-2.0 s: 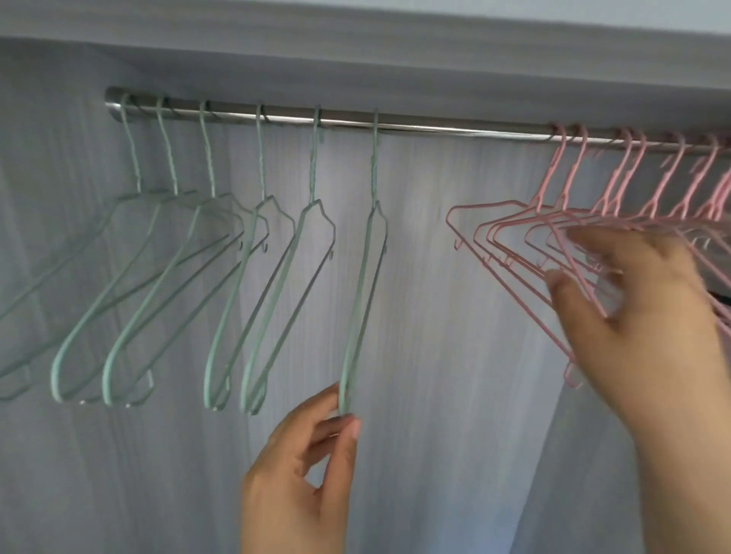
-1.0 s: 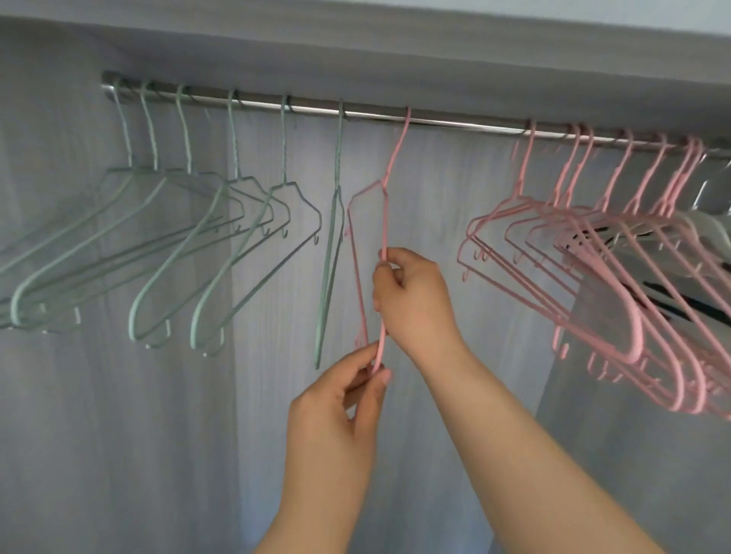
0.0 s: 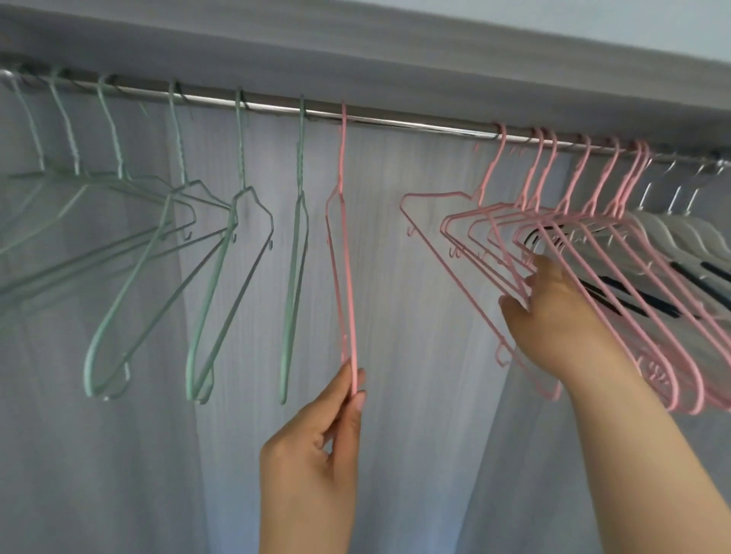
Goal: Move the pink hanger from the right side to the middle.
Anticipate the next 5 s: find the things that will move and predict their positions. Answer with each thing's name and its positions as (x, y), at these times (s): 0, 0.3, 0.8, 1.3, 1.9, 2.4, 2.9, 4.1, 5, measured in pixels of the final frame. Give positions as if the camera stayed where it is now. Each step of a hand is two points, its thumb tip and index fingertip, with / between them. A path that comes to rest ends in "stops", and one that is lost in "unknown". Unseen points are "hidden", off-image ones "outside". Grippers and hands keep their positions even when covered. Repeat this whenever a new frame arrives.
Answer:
pink wire hanger: (485, 280) (445, 287) (373, 283) (366, 288) (396, 284) (414, 294) stops
pink wire hanger: (543, 291) (543, 291) (543, 291) (543, 291) (543, 291) (551, 291) (478, 290) (439, 300) (439, 300)
pink wire hanger: (577, 297) (577, 297) (577, 297) (577, 297) (577, 297) (577, 297) (577, 297) (532, 298) (496, 298)
left hand: (369, 400)/(366, 360) (366, 399)/(368, 363) (357, 399)/(356, 361) (335, 413)/(337, 373) (366, 426)/(286, 348) (701, 427)/(645, 361) (576, 393)/(578, 396) (647, 429)/(599, 383) (522, 399)/(541, 387)
right hand: (502, 294)/(533, 253) (460, 277)/(449, 260) (394, 268)/(384, 243) (374, 262)/(380, 249) (398, 265)/(392, 269) (625, 317)/(604, 289) (514, 298)/(507, 312) (540, 307)/(518, 296) (496, 308)/(474, 299)

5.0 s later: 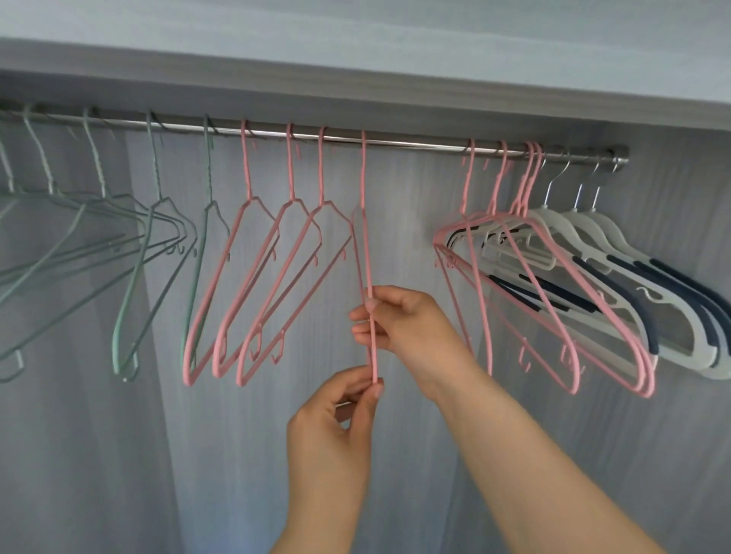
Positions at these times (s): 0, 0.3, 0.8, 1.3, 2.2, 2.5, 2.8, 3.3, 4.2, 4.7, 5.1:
pink wire hanger: (465, 291) (465, 291) (418, 290) (416, 298) stops
pink wire hanger: (514, 297) (514, 297) (514, 297) (522, 295) (457, 291) (452, 295) (476, 298) stops
pink wire hanger: (554, 297) (554, 297) (554, 297) (554, 297) (554, 297) (554, 297) (554, 282) (526, 281) (504, 290) (508, 301) (508, 301)
left hand: (378, 384)/(389, 371) (430, 405)/(413, 361) (449, 395)/(455, 375) (479, 434)/(479, 413) (499, 381)/(505, 330) (496, 391)/(497, 340) (608, 437)/(592, 384) (631, 399)/(592, 335) (562, 388)/(555, 333) (586, 432)/(537, 375) (660, 422)/(588, 355)
right hand: (364, 300)/(355, 294) (470, 268)/(493, 226) (425, 281)/(412, 254) (563, 274)/(553, 241) (474, 309)/(460, 285) (535, 283)/(527, 252) (623, 276)/(610, 224) (581, 309)/(598, 277) (536, 287)/(511, 297) (561, 284)/(542, 284) (618, 315)/(595, 269)

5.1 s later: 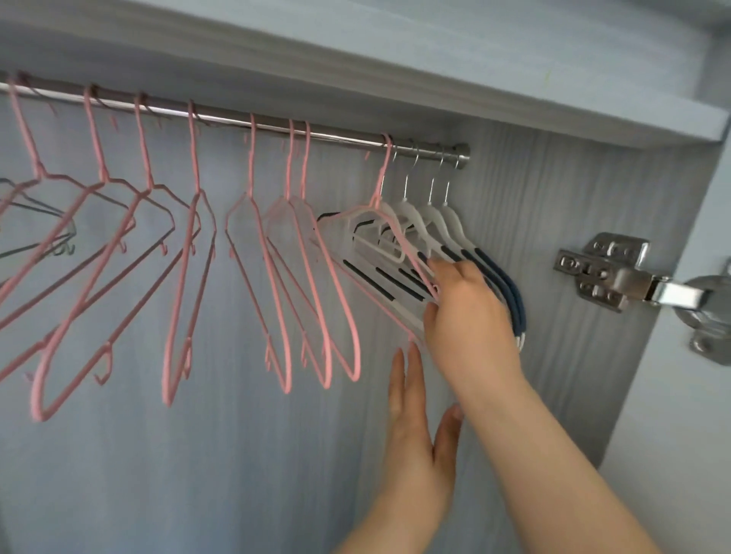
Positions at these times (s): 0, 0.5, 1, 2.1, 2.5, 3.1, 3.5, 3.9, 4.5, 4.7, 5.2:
pink wire hanger: (388, 280) (376, 279) (343, 279) (357, 295) stops
gray hanger with navy grips: (400, 268) (400, 268) (400, 268) (374, 277) (381, 282) stops
gray hanger with navy grips: (432, 268) (432, 268) (432, 268) (432, 268) (426, 272) (415, 276) (415, 274) (407, 278) stops
gray hanger with navy grips: (457, 272) (457, 272) (457, 272) (457, 272) (457, 272) (457, 272) (457, 272) (447, 279) (433, 277) (429, 277) (444, 273)
left hand: (467, 402)/(414, 343) (449, 394)/(434, 325) (419, 410)/(396, 335) (423, 396)/(412, 368) (433, 394)/(428, 364) (428, 403)/(417, 373) (428, 409)/(421, 381) (424, 424)/(419, 395) (421, 412)/(413, 387) (418, 411)/(411, 387) (414, 415)/(407, 391)
right hand: (444, 302)/(426, 258) (430, 279)/(411, 280) (390, 278)/(384, 302) (412, 269)/(401, 289) (437, 258)/(436, 244) (453, 265)/(443, 271) (439, 268)/(444, 264) (476, 291)/(471, 266) (462, 293)/(450, 256) (448, 270)/(448, 269) (466, 263)/(453, 233)

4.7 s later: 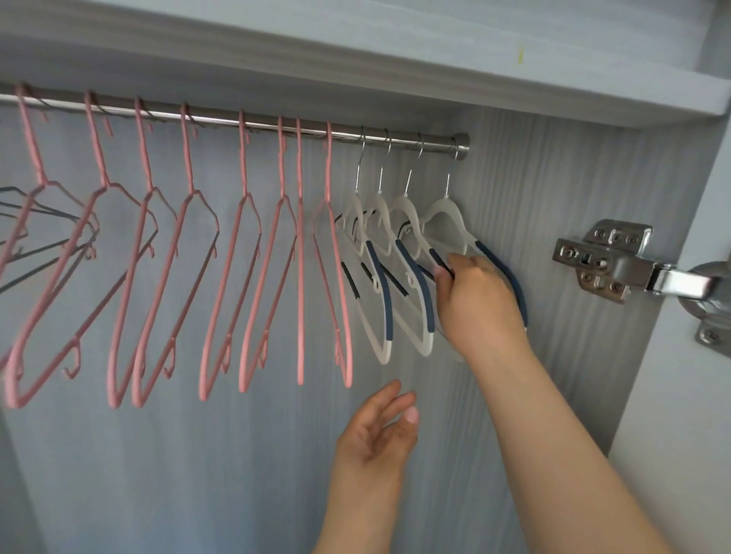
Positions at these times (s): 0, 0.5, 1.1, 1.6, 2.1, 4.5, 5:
pink wire hanger: (333, 291) (333, 291) (333, 291) (333, 291) (333, 291) hidden (299, 272)
gray hanger with navy grips: (399, 274) (399, 274) (399, 274) (397, 272) (403, 273) (343, 258) (343, 258)
gray hanger with navy grips: (427, 272) (441, 267) (435, 270) (447, 270) stops
left hand: (415, 408)/(407, 384) (411, 412)/(404, 388) (404, 409)/(394, 388) (409, 412)/(397, 370) (402, 422)/(387, 379) unknown
right hand: (447, 264)/(448, 263) (463, 257)/(450, 226) (466, 278)/(449, 244) (406, 257)/(414, 224) (424, 264)/(417, 254) unknown

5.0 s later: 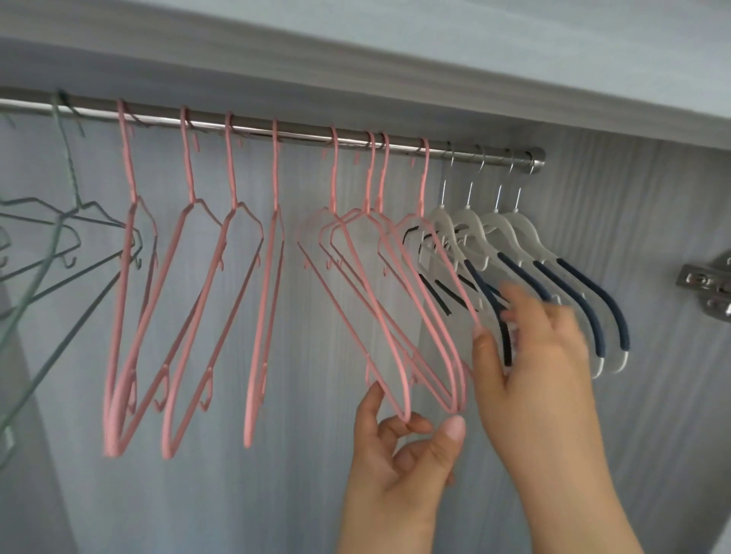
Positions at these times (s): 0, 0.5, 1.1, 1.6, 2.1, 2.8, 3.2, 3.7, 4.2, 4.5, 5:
pink wire hanger: (266, 326) (266, 326) (266, 326) (266, 326) (266, 326) (266, 326) (266, 326) (266, 326) (246, 317) (235, 317) (271, 310)
pink wire hanger: (356, 308) (349, 311) (345, 313) (339, 310) (328, 306) stops
pink wire hanger: (391, 306) (384, 307) (380, 306) (370, 307) (376, 309) (369, 310) (383, 306) (375, 302) (369, 298) stops
pink wire hanger: (409, 306) (407, 305) (409, 305) (392, 300) (406, 302) (419, 300) stops
left hand: (510, 506)/(404, 368) (444, 384)/(370, 332) (426, 390)/(440, 368) (396, 397)/(321, 349) (411, 495)/(378, 389) (406, 519)/(354, 400) (364, 544)/(313, 415) outside/(311, 466) (221, 535)/(201, 415) (196, 527)/(189, 427) outside/(229, 479)
right hand: (477, 324)/(490, 274) (424, 293)/(422, 271) (435, 290)/(430, 297) (342, 275)/(319, 231) (393, 284)/(372, 237) (339, 255)/(348, 236) (357, 285)/(356, 263) (350, 273)/(365, 232) (246, 301)/(274, 270) (212, 301)/(196, 301) (285, 301)/(260, 278)

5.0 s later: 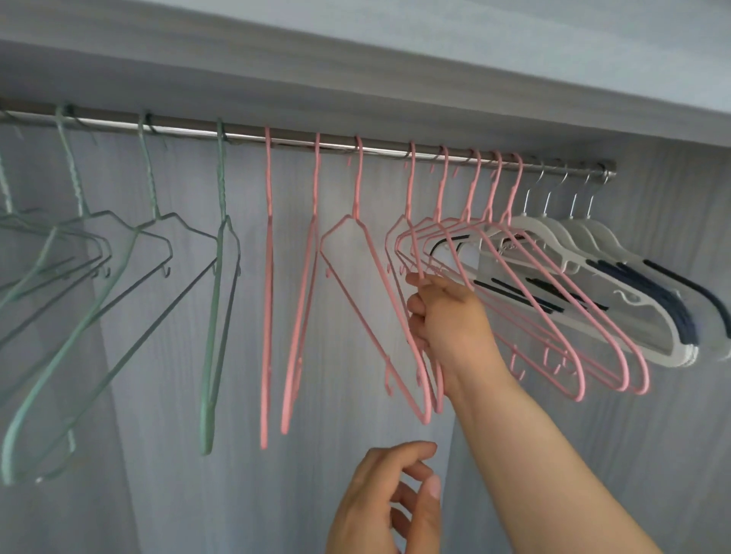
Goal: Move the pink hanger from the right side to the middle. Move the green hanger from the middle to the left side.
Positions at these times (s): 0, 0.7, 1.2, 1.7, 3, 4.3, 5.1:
pink wire hanger: (267, 326) (267, 326) (267, 326) (267, 326) (300, 298) (262, 293) (262, 293)
pink wire hanger: (375, 311) (377, 310) (406, 310) (374, 310) (412, 309) stops
pink wire hanger: (416, 308) (435, 306) stops
green wire hanger: (220, 329) (220, 329) (220, 329) (220, 329) (220, 329) (204, 324) (173, 288)
green wire hanger: (114, 337) (114, 337) (114, 337) (114, 337) (114, 337) (114, 337) (136, 325)
left hand: (448, 505)/(455, 445) (427, 506)/(417, 496) (390, 470)/(367, 384) (368, 482)/(355, 436) (265, 494)/(278, 446) (156, 478)/(162, 386) outside/(88, 428)
right hand: (426, 300)/(402, 280) (380, 298)/(355, 248) (403, 295)/(392, 257) (336, 287)/(347, 265) (304, 315)/(308, 253) (174, 307)/(185, 251) (115, 329)/(126, 283)

